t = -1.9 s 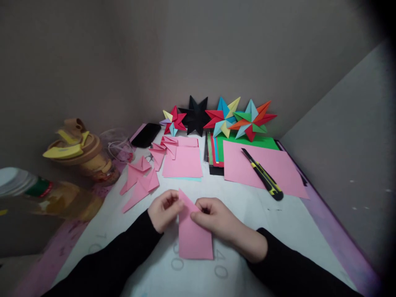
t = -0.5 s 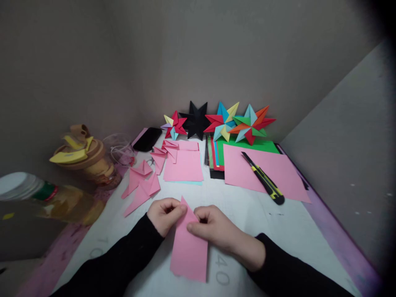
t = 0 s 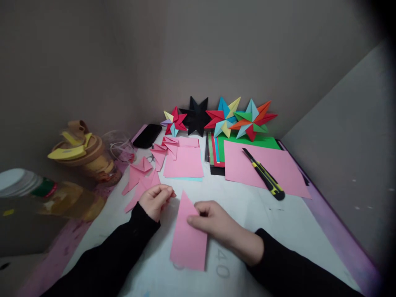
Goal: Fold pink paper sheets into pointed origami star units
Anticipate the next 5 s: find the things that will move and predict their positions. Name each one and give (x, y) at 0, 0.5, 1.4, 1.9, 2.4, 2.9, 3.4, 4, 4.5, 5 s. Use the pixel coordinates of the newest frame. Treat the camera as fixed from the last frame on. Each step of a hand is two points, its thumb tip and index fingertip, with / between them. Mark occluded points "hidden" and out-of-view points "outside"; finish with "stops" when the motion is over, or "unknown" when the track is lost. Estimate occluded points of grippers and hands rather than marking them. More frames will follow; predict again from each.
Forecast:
pink origami paper with a folded point: (189, 237) (214, 188) (172, 177) (194, 191) (203, 193) (195, 180) (197, 189) (207, 189) (203, 197) (203, 199)
left hand: (173, 189)/(174, 195) (189, 212)/(187, 221) (162, 182)/(158, 185) (187, 227)/(184, 199) (189, 230)/(196, 210) (189, 202)/(185, 199) (196, 215)/(192, 204) (203, 239)/(197, 222) (191, 225)/(203, 223) (198, 234)/(204, 234)
right hand: (187, 221)/(201, 227) (219, 175)/(227, 187) (204, 188)/(208, 198) (202, 202)/(199, 207) (197, 209)/(198, 206) (198, 200)/(195, 201) (214, 213)/(204, 213) (220, 207)/(210, 210) (214, 213)/(207, 214) (219, 201)/(219, 204)

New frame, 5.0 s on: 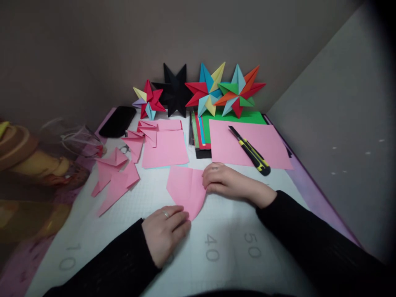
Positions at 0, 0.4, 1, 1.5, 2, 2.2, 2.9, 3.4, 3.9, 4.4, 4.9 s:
left hand: (184, 227)/(192, 224) (182, 207)/(195, 203) (188, 207)/(199, 201) (187, 209)/(199, 200) (189, 209)/(198, 201) (188, 210)/(197, 202) (182, 205)/(191, 205) (183, 209)/(196, 204) (186, 217)/(187, 216) (190, 221)/(189, 220) (190, 226)/(200, 214)
right hand: (205, 188)/(206, 191) (196, 181)/(203, 185) (193, 175)/(198, 179) (193, 174)/(197, 177) (193, 174)/(197, 178) (193, 173)/(196, 177) (202, 197)/(191, 193) (200, 197)/(191, 192) stops

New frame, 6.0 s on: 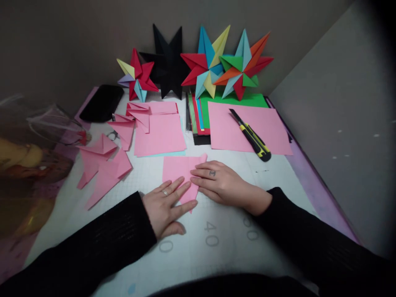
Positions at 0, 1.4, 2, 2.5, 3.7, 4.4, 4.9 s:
right hand: (198, 188)/(190, 181) (199, 189)/(190, 179) (198, 189)/(190, 179) (198, 188)/(189, 178) (197, 193)/(188, 178) (188, 198)/(189, 201) (190, 193)/(192, 196)

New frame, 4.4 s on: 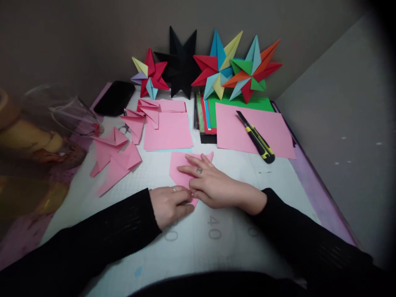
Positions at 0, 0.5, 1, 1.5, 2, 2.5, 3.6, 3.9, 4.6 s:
left hand: (194, 205)/(193, 203) (199, 204)/(191, 203) (199, 204)/(191, 202) (199, 203)/(191, 202) (190, 204)/(196, 205) (195, 200)/(192, 202) (199, 198)/(200, 179) (200, 199)/(199, 178) (198, 200)/(196, 178)
right hand: (193, 191)/(194, 195) (196, 187)/(197, 191) (195, 187)/(195, 191) (195, 187)/(195, 190) (195, 188)/(196, 190) (203, 162)/(201, 165) (198, 163)/(199, 165) (198, 163)/(199, 164) (203, 160)/(199, 158)

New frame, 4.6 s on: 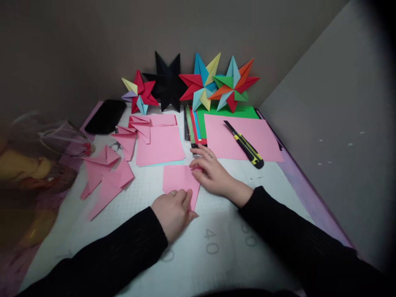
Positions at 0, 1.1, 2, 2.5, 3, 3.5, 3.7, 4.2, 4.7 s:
left hand: (194, 213)/(190, 191) (194, 213)/(190, 190) (183, 203)/(192, 192) (183, 203)/(191, 192) (174, 197)/(180, 190) (166, 191)/(172, 171) (168, 189)/(181, 186) (176, 213)/(179, 207) (173, 211)/(178, 205)
right hand: (195, 173)/(192, 171) (210, 193)/(197, 184) (210, 234)/(195, 232) (203, 228)/(195, 225) (207, 217)/(193, 208) (204, 215)/(192, 209) (203, 216)/(192, 210) (205, 218)/(193, 211) (216, 243)/(201, 233)

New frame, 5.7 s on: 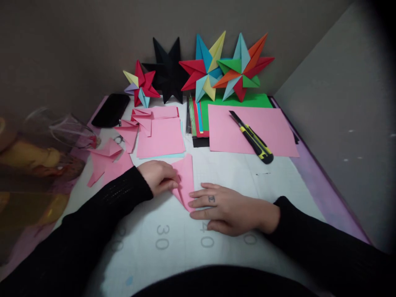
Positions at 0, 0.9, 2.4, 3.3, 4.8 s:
left hand: (179, 185)/(177, 186) (183, 178)/(176, 178) (184, 178)/(174, 178) (185, 212)/(193, 204) (187, 219)/(193, 205)
right hand: (208, 228)/(190, 218) (204, 221)/(190, 208) (203, 221)/(188, 210) (204, 225)/(190, 218) (207, 235)/(195, 221)

